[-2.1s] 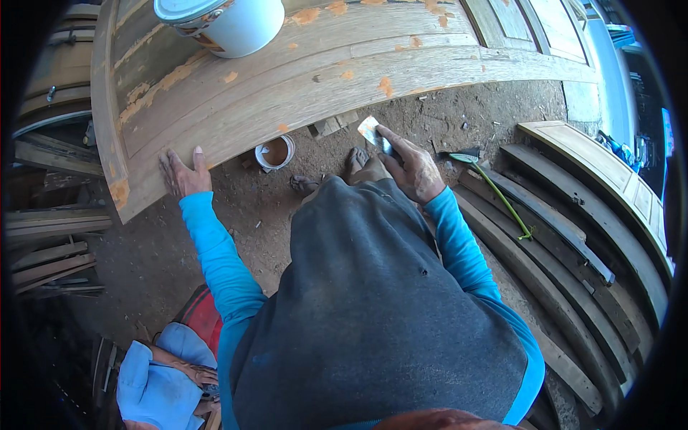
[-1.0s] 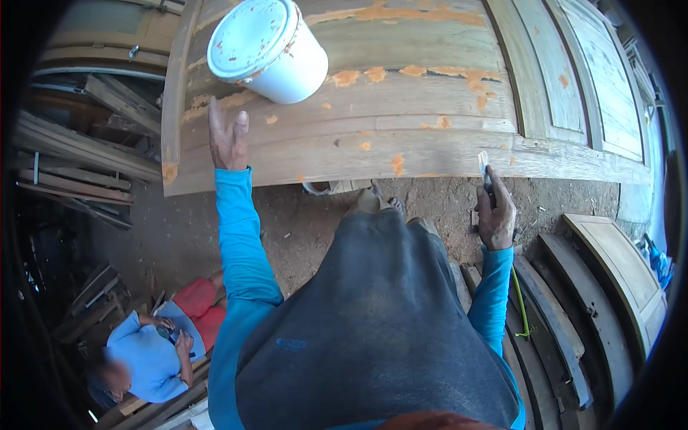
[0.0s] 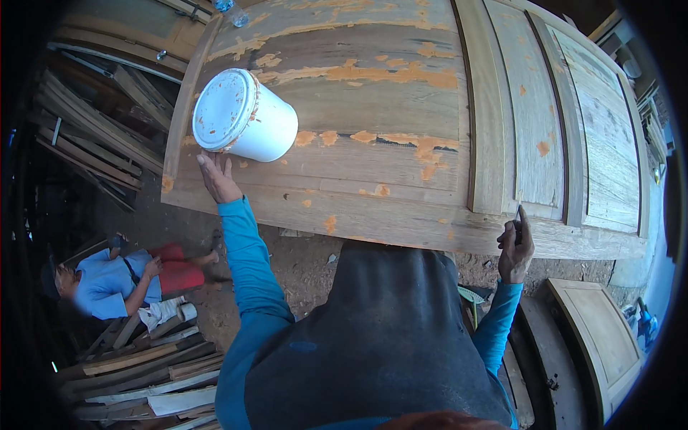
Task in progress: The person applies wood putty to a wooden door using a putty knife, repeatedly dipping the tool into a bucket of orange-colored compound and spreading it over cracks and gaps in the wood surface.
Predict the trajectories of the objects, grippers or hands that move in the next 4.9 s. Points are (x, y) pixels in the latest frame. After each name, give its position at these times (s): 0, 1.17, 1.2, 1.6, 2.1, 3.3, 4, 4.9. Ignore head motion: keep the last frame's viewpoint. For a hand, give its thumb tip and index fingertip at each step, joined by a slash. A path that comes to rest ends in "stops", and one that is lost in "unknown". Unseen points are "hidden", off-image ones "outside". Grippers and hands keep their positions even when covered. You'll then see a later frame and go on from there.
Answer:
metal putty knife: (517, 223) (276, 95) (275, 98) (253, 83) hidden (268, 114) (356, 50) (353, 50)
white round bucket lid: (222, 109) (226, 200) (225, 206) (250, 200) (220, 186) (220, 186) (220, 186) hidden
left hand: (195, 158)/(203, 149) (203, 125)/(197, 121) (202, 127)/(194, 123) (258, 178)/(255, 174) (262, 190)/(260, 182) (225, 192)/(226, 188) (223, 190)/(224, 186) (218, 196)/(221, 199)
right hand: (511, 223)/(520, 205) (272, 123)/(280, 101) (270, 125)/(279, 104) (263, 109)/(258, 99) (271, 124)/(275, 123) (278, 119)/(285, 119) (361, 59)/(364, 54) (355, 61)/(359, 53)

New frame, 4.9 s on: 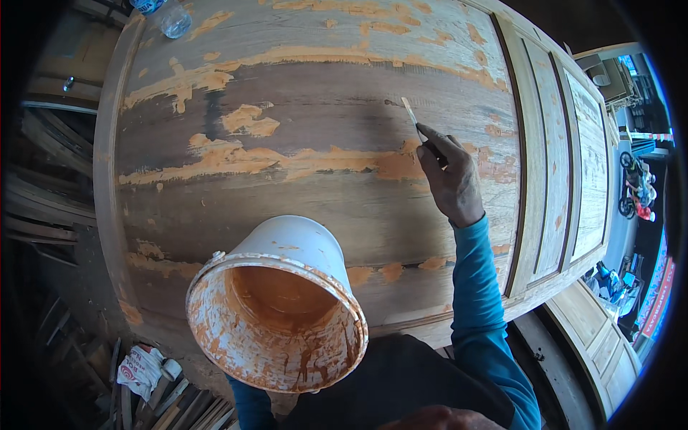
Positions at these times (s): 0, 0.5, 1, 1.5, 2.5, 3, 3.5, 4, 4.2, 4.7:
metal putty knife: (416, 123) (385, 112) (402, 118) (400, 107) (405, 112) (391, 126) (406, 122) (392, 111) (448, 119) (460, 130)
left hand: (220, 334)/(221, 328) (222, 329)/(222, 322) (223, 327)/(222, 320) (216, 324)/(217, 317) (217, 324)/(215, 316) (222, 325)/(216, 316) (219, 326)/(213, 315) (223, 325)/(212, 314) (226, 327)/(214, 316) (233, 323)/(214, 312)
right hand: (424, 149)/(423, 127) (395, 132)/(393, 125) (404, 140)/(407, 139) (404, 131)/(407, 134) (408, 134)/(410, 136) (393, 138)/(398, 142) (411, 147)/(413, 146) (418, 124)/(407, 111) (461, 129)/(452, 118) (472, 143)/(468, 131)

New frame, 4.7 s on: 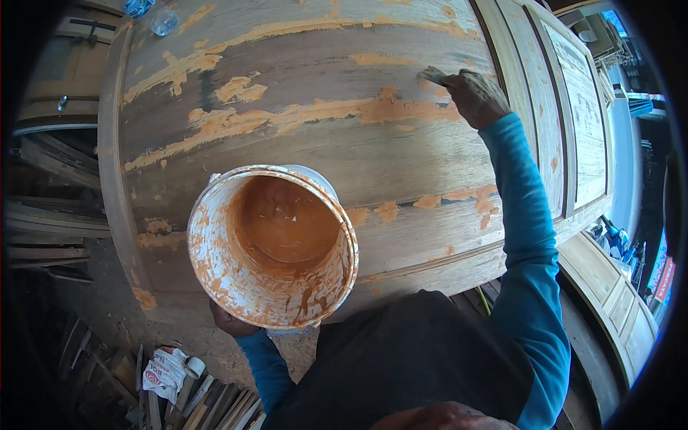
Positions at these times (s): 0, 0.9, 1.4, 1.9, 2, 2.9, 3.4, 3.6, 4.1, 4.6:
metal putty knife: (436, 77) (507, 201) (522, 273) (480, 284) (503, 283) (501, 273) (496, 197) (498, 138) (460, 42) (458, 39)
left hand: (242, 291)/(224, 284) (232, 278)/(226, 270) (215, 264)/(213, 263) (207, 261)/(205, 259) (207, 259)/(205, 257) (210, 264)/(209, 262) (226, 274)/(225, 273) (231, 278)/(223, 271) (230, 295)/(218, 289) (239, 316)/(228, 310)
right hand: (450, 87)/(445, 79) (514, 216)/(501, 220) (516, 283)/(526, 270) (479, 295)/(481, 286) (498, 295)/(499, 288) (502, 284)/(496, 284) (503, 214)/(495, 201) (508, 156)/(498, 144) (474, 55)/(467, 45) (477, 51)/(460, 38)

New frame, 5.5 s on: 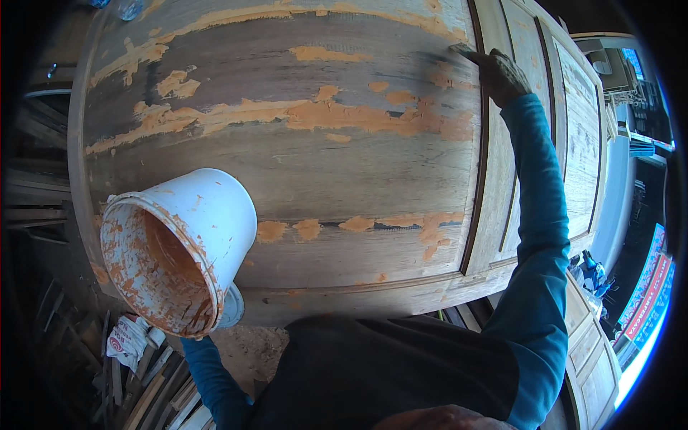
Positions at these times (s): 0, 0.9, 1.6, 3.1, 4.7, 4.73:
metal putty knife: (467, 53) (423, 47) (367, 67) (268, 197) (165, 280) (149, 284)
left hand: (177, 298)/(169, 292) (177, 298)/(170, 292) (172, 271)/(166, 266) (185, 261)/(186, 263) (119, 249)/(125, 249) (121, 246)/(126, 247)
right hand: (480, 63)/(466, 49) (436, 55)/(428, 45) (379, 88)/(368, 58) (290, 248)/(297, 202) (182, 312)/(183, 282) (173, 322)/(172, 291)

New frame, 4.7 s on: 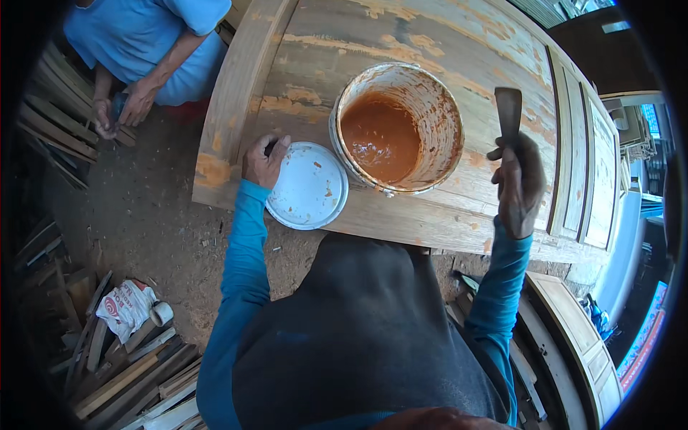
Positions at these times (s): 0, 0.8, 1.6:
metal putty knife: (509, 117) hidden (461, 156)
left hand: (288, 140)/(281, 149) (289, 145)/(282, 148) (249, 130)/(251, 134)
right hand: (507, 150)/(504, 133) (385, 158)/(386, 161) (487, 179)/(477, 178)

